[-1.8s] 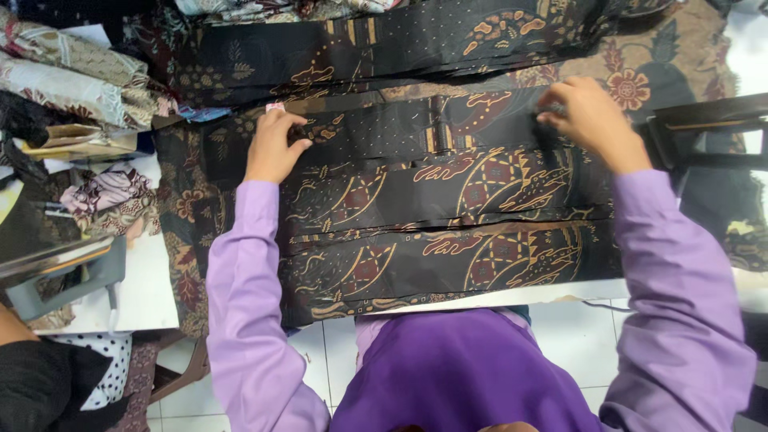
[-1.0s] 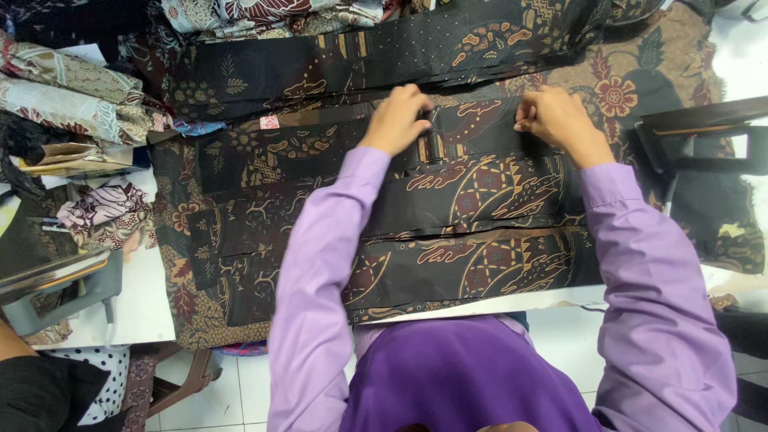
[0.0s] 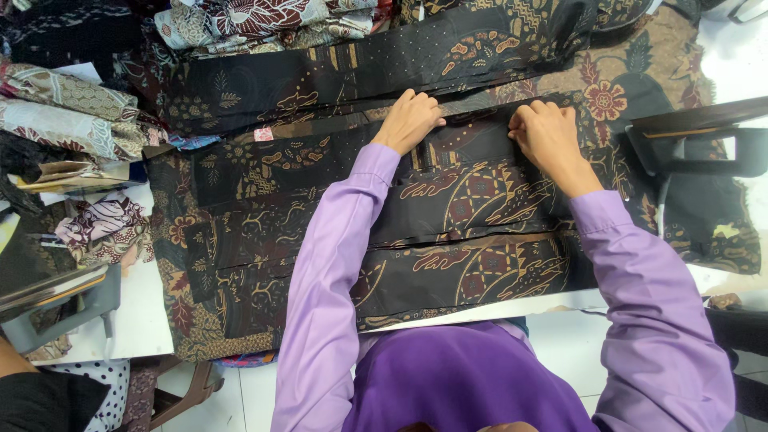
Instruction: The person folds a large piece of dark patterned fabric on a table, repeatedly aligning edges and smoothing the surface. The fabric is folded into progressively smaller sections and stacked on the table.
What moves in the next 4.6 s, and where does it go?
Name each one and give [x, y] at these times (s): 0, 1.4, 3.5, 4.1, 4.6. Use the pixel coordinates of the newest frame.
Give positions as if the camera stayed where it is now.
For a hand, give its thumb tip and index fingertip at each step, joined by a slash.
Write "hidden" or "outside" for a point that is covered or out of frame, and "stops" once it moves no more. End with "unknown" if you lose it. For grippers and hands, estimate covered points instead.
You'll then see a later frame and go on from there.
dark dotted batik strip: [366, 145] [384, 144] [281, 94] [354, 73] [370, 76]
left hand: [444, 123]/[431, 122] [461, 119]/[461, 104] unknown
right hand: [512, 135]/[515, 126] [509, 132]/[516, 123] [452, 110]/[463, 100] [541, 34]/[553, 21] [528, 60]/[525, 54]

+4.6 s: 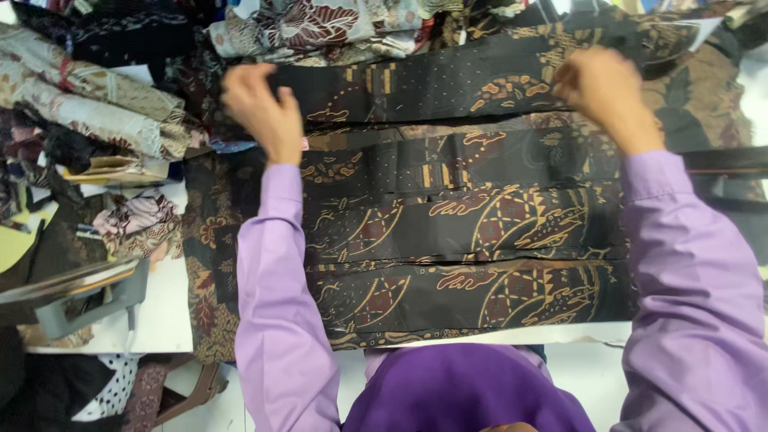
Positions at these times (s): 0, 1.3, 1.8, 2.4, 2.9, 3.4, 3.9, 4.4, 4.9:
dark dotted batik strip: [432, 89] [398, 122] [398, 122] [398, 122] [398, 122] hidden hidden hidden hidden
dark dotted batik strip: [420, 162] [427, 157] [514, 123] [331, 127] [386, 63] [409, 78] [413, 89] [430, 93] [430, 93]
dark dotted batik strip: hidden hidden hidden hidden [406, 173] [406, 173] [406, 173] [424, 174] [448, 150]
left hand: [287, 94]/[269, 75] [485, 161]/[495, 104] [500, 75]/[486, 50] unknown
right hand: [568, 85]/[566, 80] [577, 148]/[594, 134] [496, 124]/[518, 73] [394, 131]/[397, 129] [531, 87]/[532, 67] [611, 50]/[606, 46] [589, 54]/[588, 39] [505, 152]/[494, 139] [449, 214]/[451, 85]

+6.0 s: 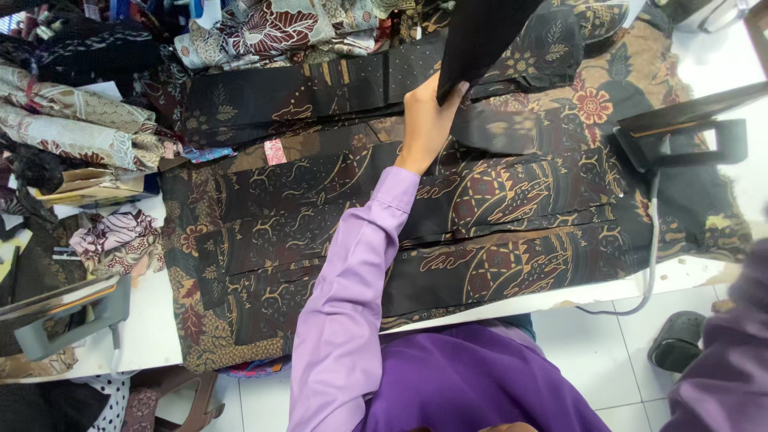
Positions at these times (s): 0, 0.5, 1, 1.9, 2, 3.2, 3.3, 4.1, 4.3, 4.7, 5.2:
dark dotted batik strip: [474, 54] [406, 42] [405, 51] [373, 44] [382, 59] [370, 87] stops
left hand: [464, 84]/[457, 70] [329, 117]/[321, 102] [210, 102]/[202, 98] [166, 78]/[151, 77] [175, 86]/[157, 83] [342, 165]/[333, 159] [343, 166]/[337, 159] [325, 171]/[312, 163] [263, 189]/[252, 180] [227, 191]/[213, 193] [218, 180]/[213, 208]

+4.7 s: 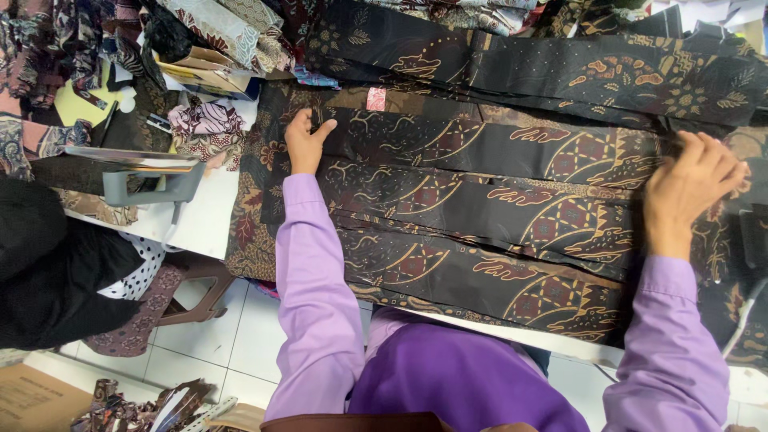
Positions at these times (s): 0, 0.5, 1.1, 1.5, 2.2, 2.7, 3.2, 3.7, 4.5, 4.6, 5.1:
dark batik strip with maroon lattice: [498, 149] [501, 146] [497, 149] [503, 128] [574, 79] [516, 138] [509, 142] [501, 145] [515, 138] stops
left hand: [334, 122]/[321, 118] [329, 108]/[313, 133] [326, 81]/[321, 73] [321, 20]/[313, 36] outside [302, 58]/[297, 66] [320, 108]/[318, 117] [328, 117]/[320, 112] [323, 93]/[306, 75] [321, 81]/[305, 62] [327, 100]/[311, 86]
right hand: [677, 174]/[679, 153] [633, 163]/[638, 151] [624, 166]/[633, 154] [625, 166]/[632, 153] [699, 181]/[698, 153] [732, 217]/[740, 184] [695, 198]/[710, 163] [683, 194]/[690, 175] [690, 194]/[732, 166] [689, 193]/[732, 166] [685, 193]/[718, 168]

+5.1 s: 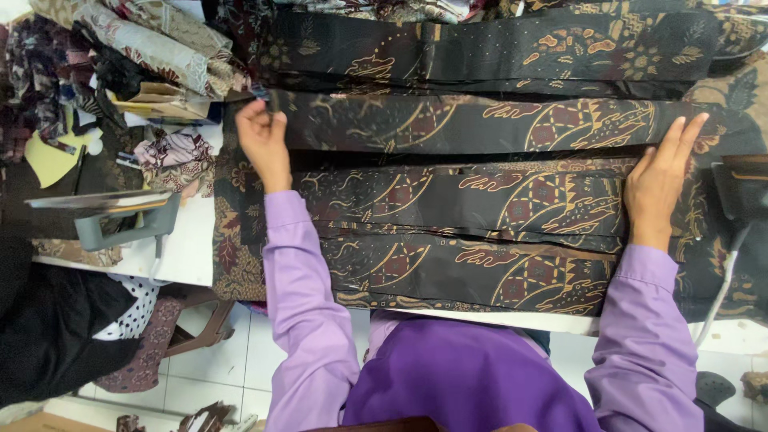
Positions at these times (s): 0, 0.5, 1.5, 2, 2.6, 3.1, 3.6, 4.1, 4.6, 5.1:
dark batik strip with maroon lattice: [452, 202] [452, 202] [452, 202] [452, 202] [453, 202] [454, 208] [441, 222] [443, 205] [453, 173] [464, 130]
left hand: [282, 113]/[262, 101] [294, 133]/[280, 124] [344, 173]/[337, 160] [381, 207]/[381, 175] [382, 207]/[374, 188] [362, 221]/[360, 214] [333, 242]/[333, 233] [279, 226]/[269, 217] [261, 178]/[256, 169] [292, 124]/[275, 122]
right hand: [653, 151]/[680, 121] [650, 153]/[672, 125] [652, 159]/[664, 141] [546, 206]/[552, 170] [530, 203]/[538, 172] [528, 213]/[529, 181] [540, 214]/[544, 196] [612, 213]/[631, 196] [698, 193]/[695, 182] [675, 131]/[690, 116]

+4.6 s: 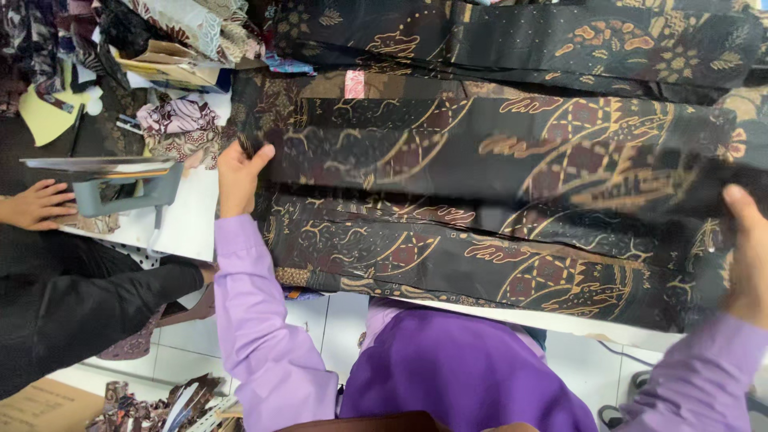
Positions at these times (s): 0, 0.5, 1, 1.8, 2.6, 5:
dark batik strip with maroon lattice: [474, 162] [489, 117] [490, 121] [490, 121] hidden hidden
dark batik strip with maroon lattice: [474, 216] [474, 216] [474, 216] [471, 207] [485, 120] [454, 134]
dark batik strip with maroon lattice: hidden hidden hidden [474, 179] [474, 179] [407, 64]
left hand: [273, 152]/[268, 142] [307, 97]/[289, 93] [391, 176]/[390, 151] [337, 195]/[337, 188] [305, 107]/[296, 99] unknown
right hand: [726, 201]/[723, 190] [709, 135]/[726, 121] [587, 180]/[600, 165] [569, 214]/[573, 190] [680, 120]/[697, 113] [514, 125]/[510, 109]

